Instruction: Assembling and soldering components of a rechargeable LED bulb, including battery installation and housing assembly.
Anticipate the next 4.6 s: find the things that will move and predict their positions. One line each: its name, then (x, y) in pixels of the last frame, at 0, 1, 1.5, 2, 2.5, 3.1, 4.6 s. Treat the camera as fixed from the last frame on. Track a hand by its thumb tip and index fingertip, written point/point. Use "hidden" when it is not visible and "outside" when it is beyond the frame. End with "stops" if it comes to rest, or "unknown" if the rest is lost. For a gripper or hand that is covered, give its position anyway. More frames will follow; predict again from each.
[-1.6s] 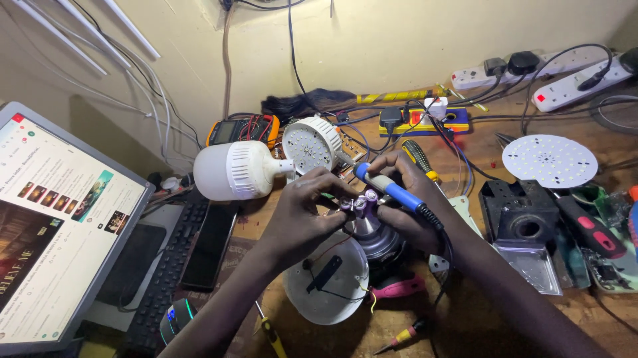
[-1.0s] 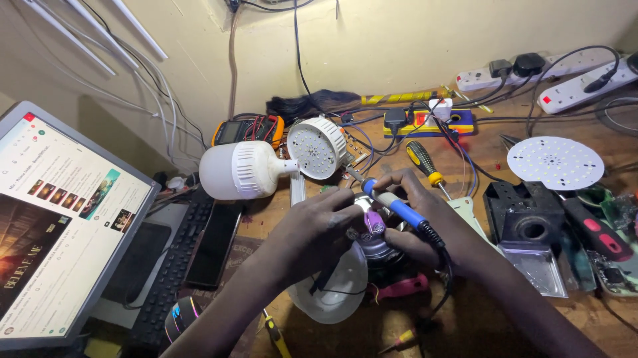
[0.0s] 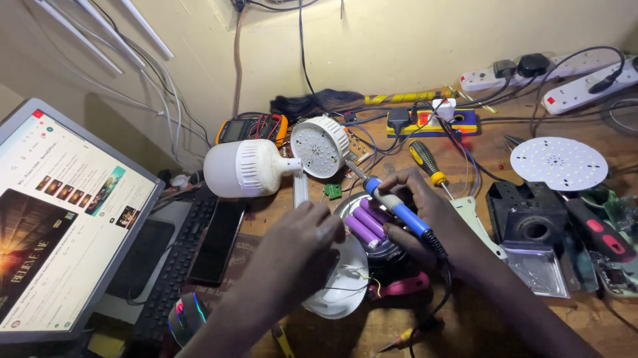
blue soldering iron: (390, 201) (397, 201) (394, 201) (397, 202) (398, 202) (433, 201) (468, 234)
open white bulb housing with wires: (336, 280) (328, 270) (321, 268) (321, 267) (335, 272) (383, 289) (388, 286)
left hand: (332, 255)/(338, 239) (351, 290)/(358, 278) (335, 290)/(344, 279) (352, 284)/(353, 274) (355, 258)/(360, 261) (390, 235)/(384, 234) (401, 238)/(391, 239)
right hand: (383, 228)/(382, 190) (389, 221)/(387, 189) (391, 226)/(385, 189) (390, 223)/(387, 190) (389, 223)/(388, 191) (417, 207)/(426, 186) (448, 218)/(449, 228)

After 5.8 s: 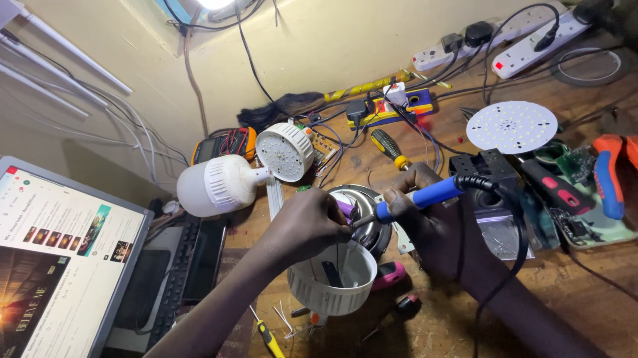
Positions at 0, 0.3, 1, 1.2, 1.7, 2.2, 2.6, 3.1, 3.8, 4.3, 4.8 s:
blue soldering iron: (407, 203) (411, 202) (409, 200) (408, 198) (398, 186) (377, 162) (390, 154) (377, 164) (385, 167) (429, 147) (359, 196)
left hand: (355, 230)/(344, 230) (356, 232)/(345, 229) (354, 235)/(348, 228) (357, 238)/(350, 229) (356, 236)/(349, 228) (356, 235)/(349, 229) (355, 235)/(348, 228) (356, 234)/(347, 227) (352, 231)/(342, 226) (342, 253)/(335, 206) (350, 243)/(333, 189)
right hand: (387, 193)/(397, 207) (393, 190)/(400, 203) (388, 186)/(396, 199) (382, 186)/(391, 197) (375, 178)/(383, 187) (360, 159)/(364, 171) (370, 149)/(372, 161) (358, 163)/(365, 175) (364, 168)/(368, 176) (414, 135)/(411, 141) (365, 224)/(346, 199)

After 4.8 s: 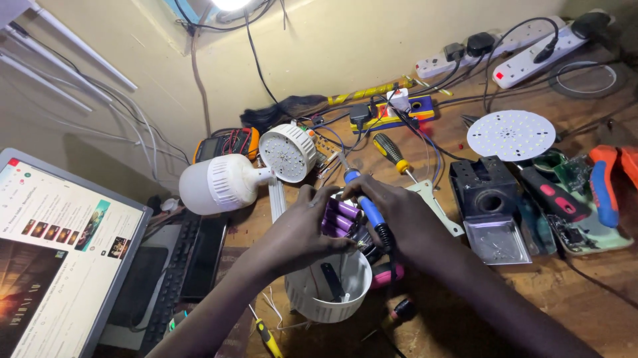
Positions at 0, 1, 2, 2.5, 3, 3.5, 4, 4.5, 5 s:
blue soldering iron: (363, 196) (377, 189) (362, 213) (354, 210) (347, 188) (337, 186) (343, 188) (350, 187) (345, 189)
purple three-cell battery pack: (340, 219) (340, 222) (332, 230) (326, 224) (323, 217) (315, 215) (319, 216) stops
open white bulb housing with wires: (329, 283) (327, 281) (319, 284) (324, 283) (318, 281) (310, 280) (319, 282) (325, 283) (324, 283)
left hand: (351, 242)/(336, 189) (339, 244)/(341, 212) (321, 235)/(336, 223) (313, 227)/(321, 216) (318, 224)/(316, 207) (308, 223)/(301, 201) (310, 224)/(301, 205) (314, 226)/(304, 210) (319, 228)/(312, 207)
right hand: (368, 224)/(350, 199) (371, 208)/(361, 187) (351, 250)/(350, 212) (339, 239)/(343, 209) (334, 218)/(339, 187) (322, 217)/(327, 188) (334, 217)/(331, 189) (340, 215)/(343, 189) (335, 219)/(338, 192)

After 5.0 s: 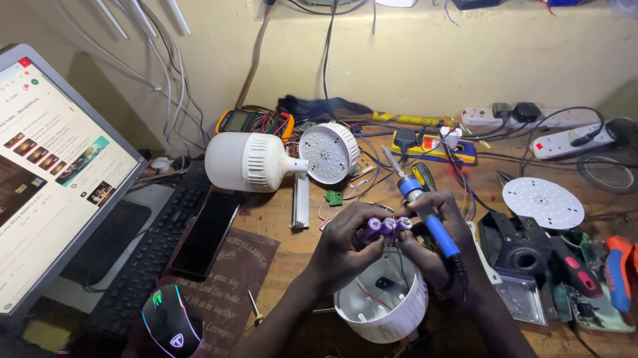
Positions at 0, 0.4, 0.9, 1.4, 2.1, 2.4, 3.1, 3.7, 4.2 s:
blue soldering iron: (424, 209) (417, 208) (418, 208) (463, 273) (462, 280) (456, 284) (466, 288) (477, 281) (477, 283)
open white bulb housing with wires: (381, 297) (373, 294) (371, 294) (368, 292) (367, 291) (368, 291) (372, 294) (384, 295) (383, 294)
left hand: (388, 240)/(389, 217) (382, 236)/(380, 215) (378, 238)/(367, 222) (377, 236)/(365, 219) (373, 233)/(364, 219) (372, 234)/(362, 220) (373, 236)/(367, 221) stops
right hand: (402, 235)/(415, 210) (399, 234)/(407, 208) (396, 233)/(409, 209) (462, 284)/(456, 267) (458, 288)/(456, 270) (448, 297)/(441, 287) (462, 305)/(452, 288) (476, 306)/(462, 284) (478, 305)/(462, 285)

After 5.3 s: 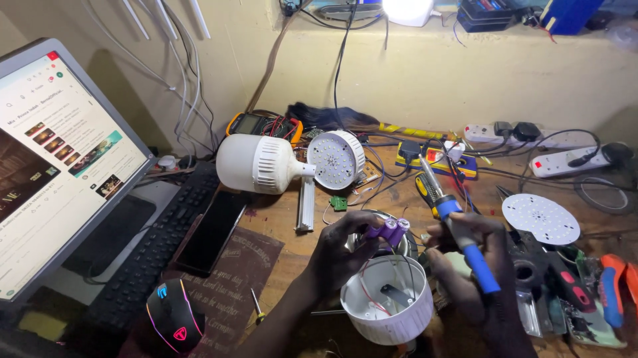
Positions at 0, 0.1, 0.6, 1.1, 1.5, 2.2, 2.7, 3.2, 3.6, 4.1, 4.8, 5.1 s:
blue soldering iron: (460, 233) (445, 229) (450, 218) (471, 285) (473, 284) (482, 273) (485, 259) (427, 210) (432, 209) (504, 207) (535, 211) (558, 210)
left hand: (380, 240)/(376, 226) (382, 243)/(377, 224) (381, 242)/(376, 226) (378, 237)/(375, 225) (377, 238)/(374, 226) (379, 241)/(375, 225) (378, 236)/(377, 225) (379, 245)/(374, 212) (365, 233)/(358, 194) (316, 254)/(329, 248) (322, 263)/(329, 250) (325, 275)/(329, 246)
right hand: (433, 257)/(457, 222) (416, 258)/(441, 219) (427, 229)/(446, 207) (462, 288)/(460, 282) (465, 286)/(466, 278) (482, 279)/(478, 269) (478, 262)/(481, 253) (405, 246)/(421, 201) (412, 244)/(428, 198) (483, 214)/(508, 195) (515, 214)/(540, 202) (540, 212)/(559, 202)

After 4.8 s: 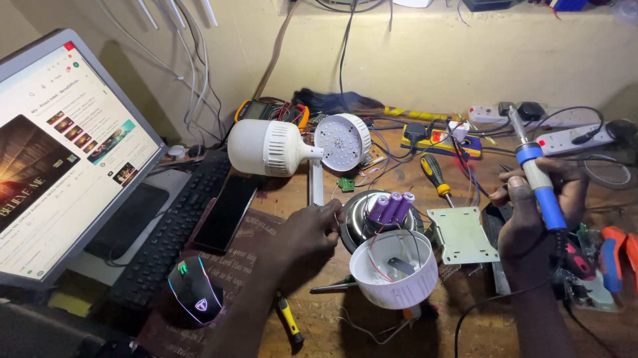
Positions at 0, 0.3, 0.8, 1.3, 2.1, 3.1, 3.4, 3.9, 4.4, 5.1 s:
blue soldering iron: (536, 176) (558, 174) (593, 176) (604, 186) (539, 265) (461, 162) (454, 164) (507, 221) (485, 239) (485, 248)
short thin piece of wire: hidden hidden hidden hidden (382, 172) (419, 171) (414, 177) (394, 188) stops
left hand: (334, 236)/(340, 225) (337, 248)/(341, 221) (307, 217)/(305, 182) (327, 228)/(336, 201) (372, 196)/(373, 180) (414, 171)/(415, 165) (405, 171)/(409, 169) (383, 179)/(381, 182) (385, 181)/(384, 182) (380, 185)/(386, 185)
right hand: (518, 180)/(541, 168) (541, 177)/(560, 167) (574, 180)/(596, 167) (565, 206)/(609, 176) (523, 292)/(535, 255) (425, 179)/(462, 152) (419, 184)/(456, 155) (503, 217)/(493, 215) (479, 232)/(473, 229) (474, 246)/(472, 239)

